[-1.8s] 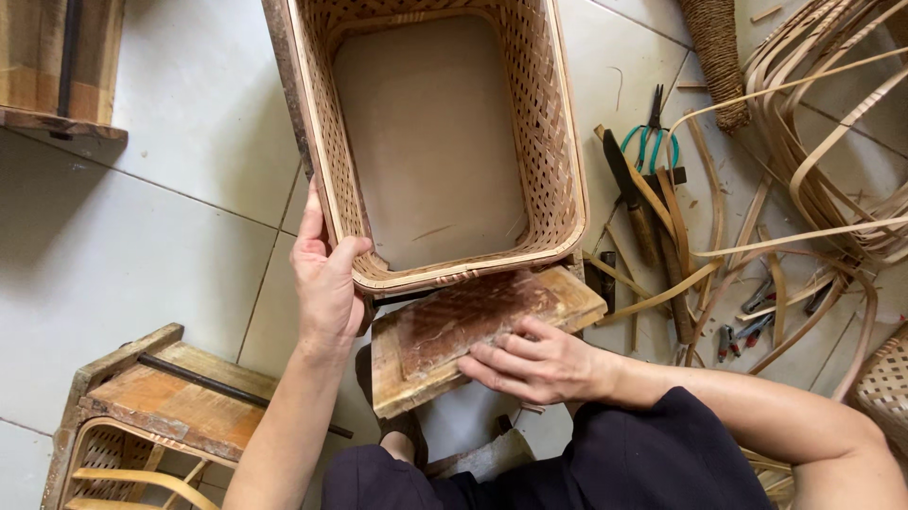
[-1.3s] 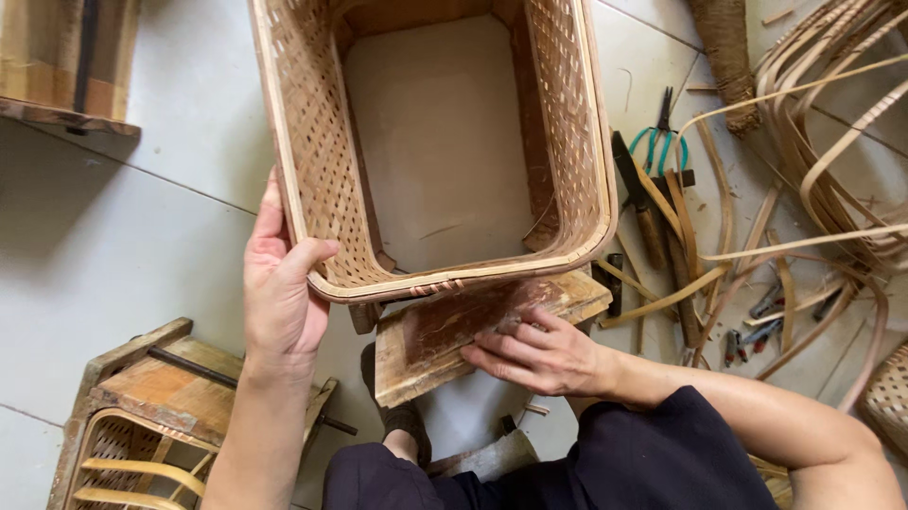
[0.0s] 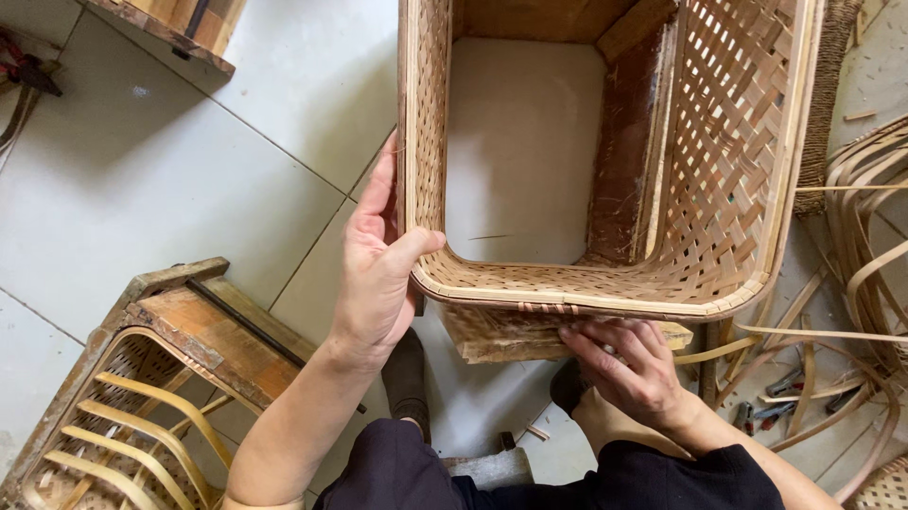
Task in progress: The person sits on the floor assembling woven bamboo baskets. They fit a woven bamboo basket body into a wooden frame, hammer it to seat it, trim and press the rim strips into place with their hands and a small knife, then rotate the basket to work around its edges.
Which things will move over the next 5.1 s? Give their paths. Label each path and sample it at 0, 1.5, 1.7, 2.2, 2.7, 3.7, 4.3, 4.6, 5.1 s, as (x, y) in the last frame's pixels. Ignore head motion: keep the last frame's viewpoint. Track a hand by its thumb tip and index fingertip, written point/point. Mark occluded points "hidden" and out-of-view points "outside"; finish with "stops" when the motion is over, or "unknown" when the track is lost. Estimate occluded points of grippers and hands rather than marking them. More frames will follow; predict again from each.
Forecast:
woven bamboo basket: (596, 149) (572, 151) (540, 136) (685, 192) (641, 123) outside outside outside outside
wooden box mould with bolts: (546, 163) (539, 149) (520, 165) stops
left hand: (438, 237)/(407, 128) (427, 239)/(397, 139) (410, 244)/(380, 144) (418, 339)/(400, 185) (459, 271)/(453, 184) (432, 281)/(449, 268) (396, 326)/(433, 300) (392, 337)/(422, 298) (369, 376)/(405, 335)
right hand: (583, 353)/(570, 333) (529, 309)/(509, 291) (623, 317)/(618, 296) outside (750, 292)/(803, 207) outside outside outside outside

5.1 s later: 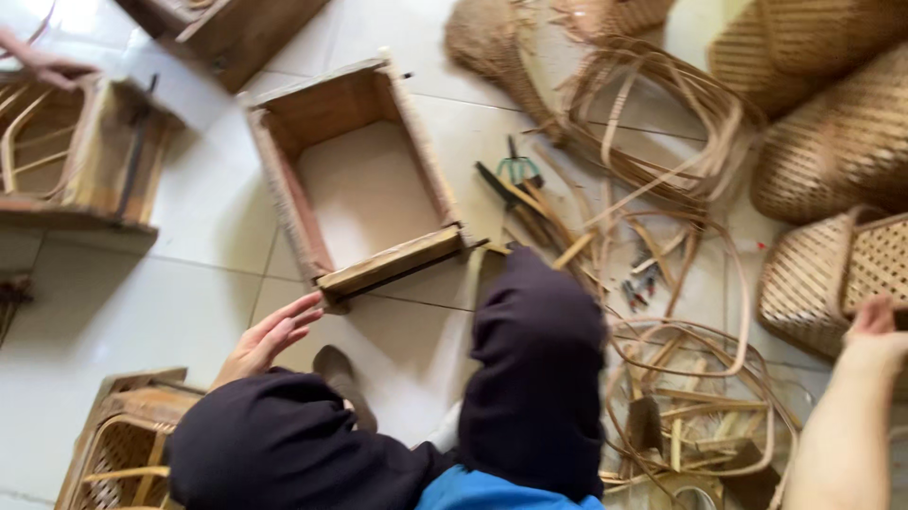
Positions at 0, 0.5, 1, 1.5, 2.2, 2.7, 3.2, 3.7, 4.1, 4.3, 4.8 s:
wooden box mould with bolts: (357, 181) (357, 181) (359, 175) (359, 183) (378, 249) (382, 248) (395, 257) (390, 261) (385, 269) stops
left hand: (289, 323)/(313, 300) (348, 304)/(312, 276) (350, 290)/(319, 277) (345, 291)/(329, 291) (362, 395)/(344, 366) (301, 207)/(260, 179) (324, 221)/(287, 184) (380, 189)/(372, 152) (377, 185)/(377, 169) (407, 187)/(386, 168) (435, 168)/(407, 161)
right hand: outside/(881, 290) (436, 259)/(407, 234) (405, 269)/(387, 255) (457, 260)/(467, 214) (501, 328)/(496, 317) (386, 181)/(364, 154) (366, 186)/(345, 172) (424, 184)/(439, 129) (435, 190)/(437, 141) (431, 194)/(436, 147) (426, 205)/(430, 171)

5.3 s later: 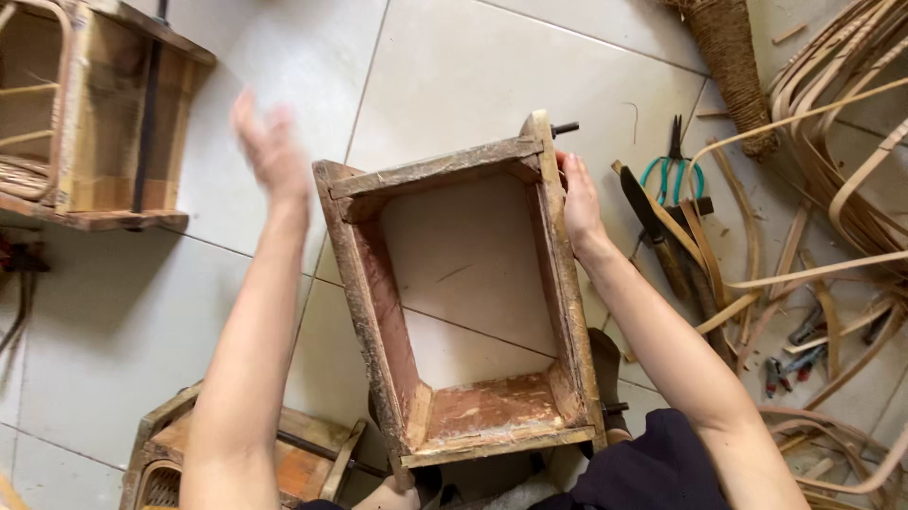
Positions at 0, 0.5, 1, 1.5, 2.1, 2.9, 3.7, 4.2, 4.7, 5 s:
wooden box mould with bolts: (461, 297) (464, 305) (455, 299) (452, 305) (445, 304) (445, 305) (455, 304) (462, 298) (443, 222) (444, 206)
left hand: (290, 104)/(252, 86) (352, 167)/(360, 173) (328, 175)/(336, 184) (318, 179)/(329, 184) (314, 181)/(322, 186) (311, 181)/(319, 186) (325, 182)/(335, 188) (396, 355)/(344, 321) (375, 299)/(334, 246) (375, 354)/(363, 340)
right hand: (569, 149)/(544, 144) (552, 133)/(554, 125) (593, 128)/(560, 116) (579, 138)/(554, 129) (573, 141)/(543, 134) (575, 142)/(551, 130) (532, 131)/(535, 145) (578, 276)/(573, 228) (549, 278)/(576, 200) (592, 343)/(582, 286)

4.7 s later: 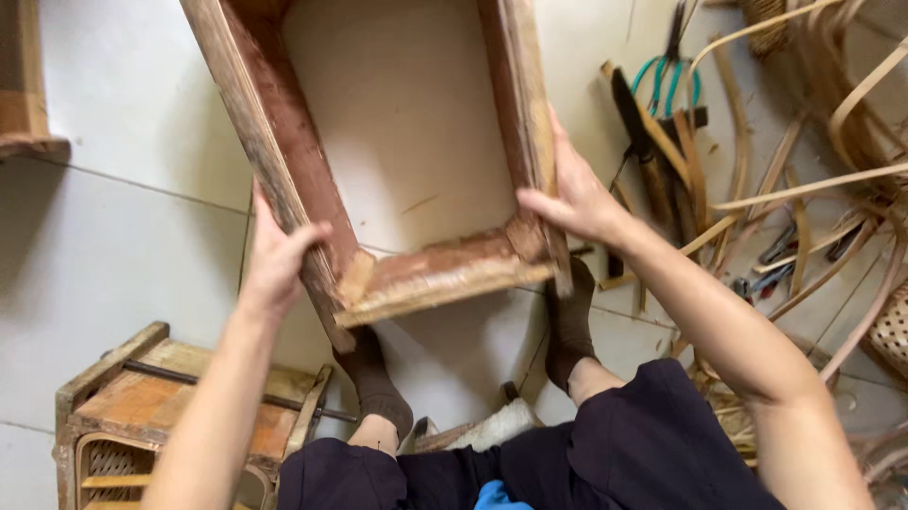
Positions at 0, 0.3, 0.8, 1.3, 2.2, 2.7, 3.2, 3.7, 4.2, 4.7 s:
wooden box mould with bolts: (397, 135) (397, 117) (373, 86) (330, 62) (320, 73) (320, 64) (307, 62) (308, 63) (310, 64) (319, 77)
left hand: (323, 229)/(266, 168) (331, 290)/(316, 276) (321, 263)/(329, 266) (307, 280)/(286, 275) (294, 289)/(273, 278) (294, 293)/(286, 281) (276, 302)/(285, 301) (277, 300)/(286, 302) (279, 302)/(290, 301) (295, 304)/(300, 292)
right hand: (521, 198)/(553, 104) (567, 266)/(557, 205) (522, 265)/(551, 204) (570, 220)/(529, 217) (562, 229)/(519, 222) (551, 238)/(521, 226) (545, 244)/(529, 223) (544, 246)/(522, 228) (545, 244)/(521, 239) (518, 239)/(524, 233)

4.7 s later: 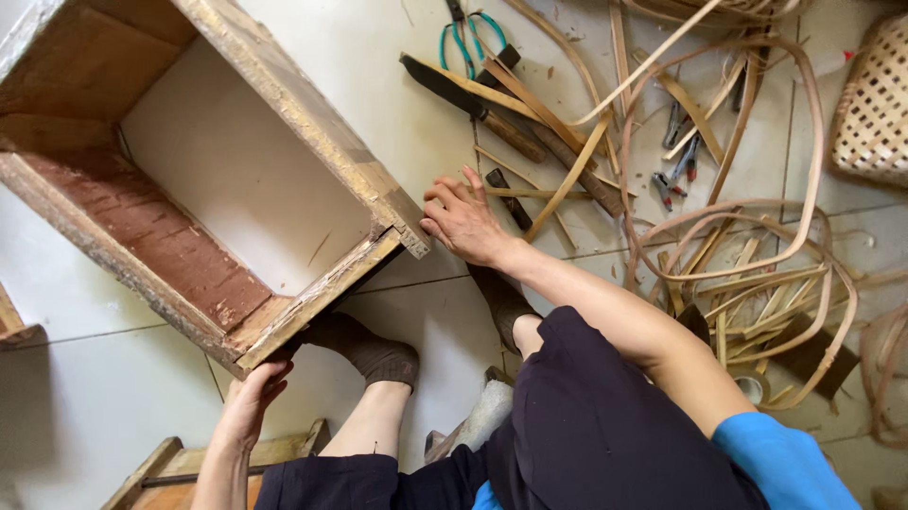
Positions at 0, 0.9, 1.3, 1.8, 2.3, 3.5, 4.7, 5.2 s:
wooden box mould with bolts: (206, 170) (202, 169) (198, 169) (204, 156) (240, 141) (261, 113) (210, 168) (201, 173)
dark metal socket wrench: (508, 198) (502, 165) (454, 202) (430, 211) hidden (465, 152) (436, 225) (453, 208)
left hand: (273, 366)/(280, 354) (281, 353)/(288, 346) (279, 353)/(286, 345) (278, 347)/(281, 343) (305, 320)/(311, 320) (319, 299)/(329, 307) (278, 368)/(281, 354) (271, 376)/(276, 365)
right hand: (421, 222)/(427, 214) (490, 178)/(498, 155) (442, 217)/(423, 201) (442, 235)/(435, 223) (449, 195)/(436, 182) (452, 176)/(439, 158) (450, 231)/(446, 224) (451, 229)/(447, 228)

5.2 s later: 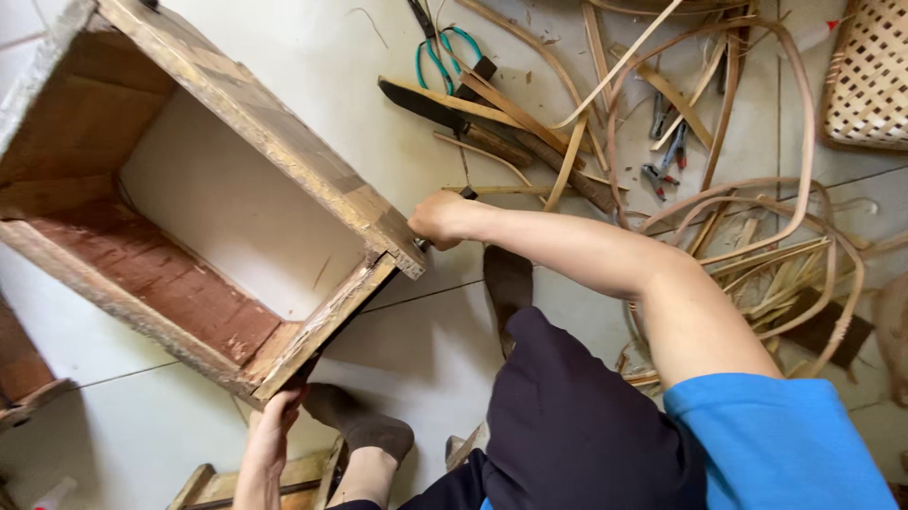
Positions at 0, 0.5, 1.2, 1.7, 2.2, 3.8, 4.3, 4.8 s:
wooden box mould with bolts: (201, 205) (288, 247) (305, 262) (297, 256) (302, 261) hidden (297, 238) (302, 240)
dark metal socket wrench: (447, 215) (512, 254) (508, 271) outside (303, 16) hidden outside hidden
left hand: (290, 394)/(295, 383) (362, 423)/(360, 413) (386, 435)/(381, 413) (65, 251)/(101, 247) (104, 228)/(119, 232) unknown
right hand: (448, 235)/(445, 234) (490, 273)/(488, 268) (521, 293)/(520, 284) (308, 1)/outside (269, 35)/(244, 34) unknown

